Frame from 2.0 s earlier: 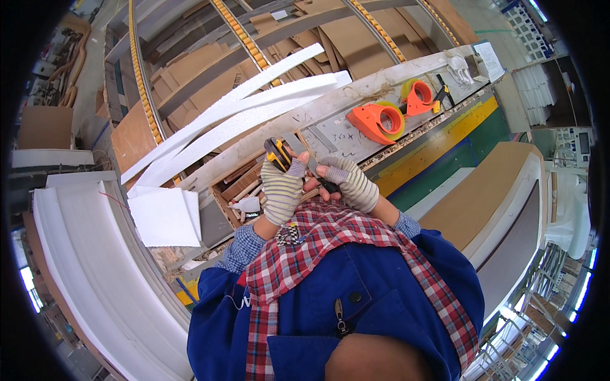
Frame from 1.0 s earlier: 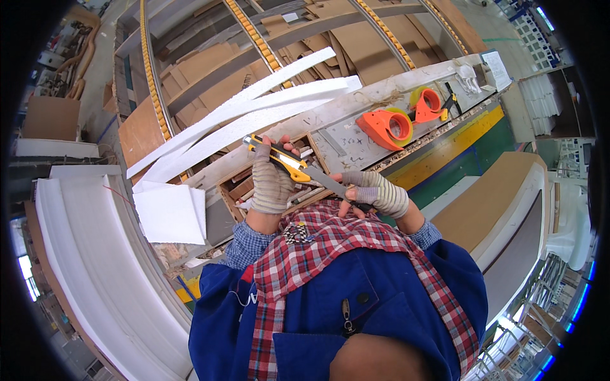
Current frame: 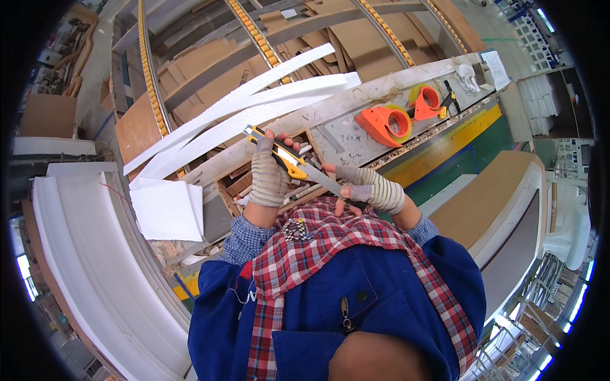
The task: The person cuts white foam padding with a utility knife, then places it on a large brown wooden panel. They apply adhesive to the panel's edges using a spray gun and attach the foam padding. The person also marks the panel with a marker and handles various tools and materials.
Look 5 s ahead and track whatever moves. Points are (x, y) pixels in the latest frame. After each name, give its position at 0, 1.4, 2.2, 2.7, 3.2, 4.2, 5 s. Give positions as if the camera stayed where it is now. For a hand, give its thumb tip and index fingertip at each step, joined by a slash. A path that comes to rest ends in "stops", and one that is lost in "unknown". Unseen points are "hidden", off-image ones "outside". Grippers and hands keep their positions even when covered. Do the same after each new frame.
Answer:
yellow and black utility knife: (277, 153) (272, 152) (280, 150) (300, 156) (299, 157) (300, 158) (298, 166)
left hand: (269, 132)/(275, 138) (252, 130)/(269, 129) (260, 130)/(277, 128) (296, 137)/(303, 138) (294, 138)/(298, 139) (295, 143)/(300, 138) (299, 152)/(300, 151)
right hand: (343, 191)/(325, 168) (346, 202)/(323, 168) (339, 194)/(320, 168) (330, 185)/(322, 150) (335, 196)/(323, 157) (325, 182)/(315, 185) (308, 173)/(302, 181)

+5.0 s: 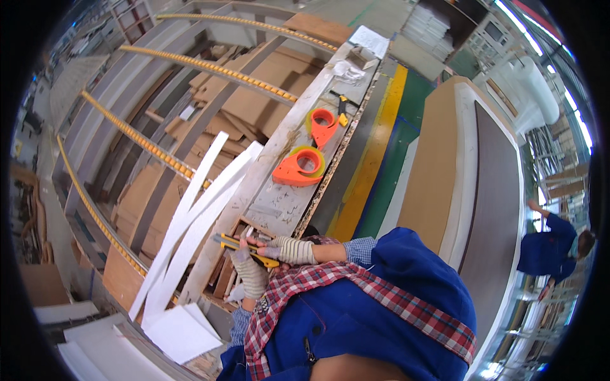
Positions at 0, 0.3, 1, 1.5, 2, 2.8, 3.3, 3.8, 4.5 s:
yellow and black utility knife: (248, 251) (258, 258) (241, 259) hidden hidden hidden hidden hidden hidden
left hand: (242, 241)/(243, 238) (263, 251)/(257, 244) (246, 260)/(234, 252) (273, 241)/(252, 228) (344, 203)/(341, 187) (415, 327)/(430, 320) (393, 380)/(407, 379) outside outside
right hand: (257, 252)/(260, 259) (266, 256)/(272, 264) (294, 261)/(296, 264) (343, 246)/(343, 244) (399, 238)/(400, 237) (370, 336)/(368, 335) outside outside unknown

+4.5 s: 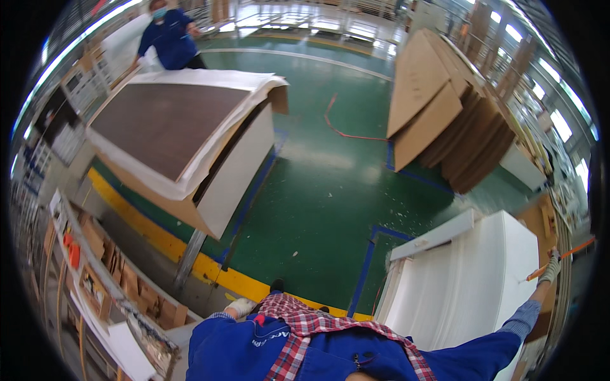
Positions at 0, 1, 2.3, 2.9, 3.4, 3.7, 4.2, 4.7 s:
yellow air spray gun with thin nozzle and orange hose: (539, 271) (125, 134) (121, 76) (101, 93) (81, 97) (79, 93) (95, 83) (102, 82)
left hand: (254, 308)/(253, 306) (193, 289)/(196, 292) (103, 193)/(104, 197) (92, 163)/(93, 166) (105, 129)/(107, 125) (99, 127)/(101, 123) (106, 116)/(105, 114) (108, 115)/(107, 112)
right hand: (555, 248)/(551, 248) (137, 117)/(138, 115) (125, 65)/(124, 63) (106, 84)/(106, 84) (88, 94)/(89, 95) (84, 92)/(85, 93) (99, 77)/(99, 77) (108, 77)/(108, 77)

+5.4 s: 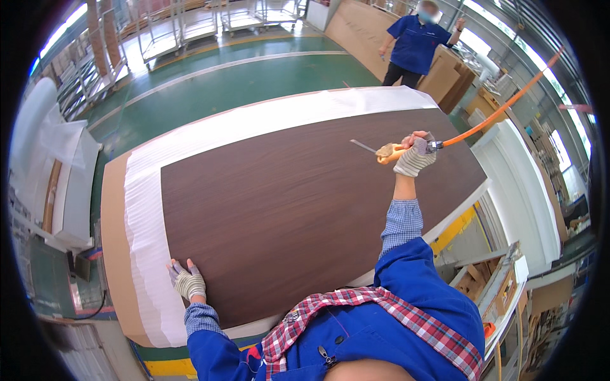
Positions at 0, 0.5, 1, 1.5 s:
yellow air spray gun with thin nozzle and orange hose: (391, 152) (402, 198) (442, 252) (422, 194)
left hand: (188, 262)/(172, 260) (186, 262)/(171, 262) (235, 271)/(216, 262) (345, 259)/(326, 240)
right hand: (416, 134)/(415, 135) (433, 178)/(432, 177) (464, 217)/(462, 219) (443, 179)/(444, 180)

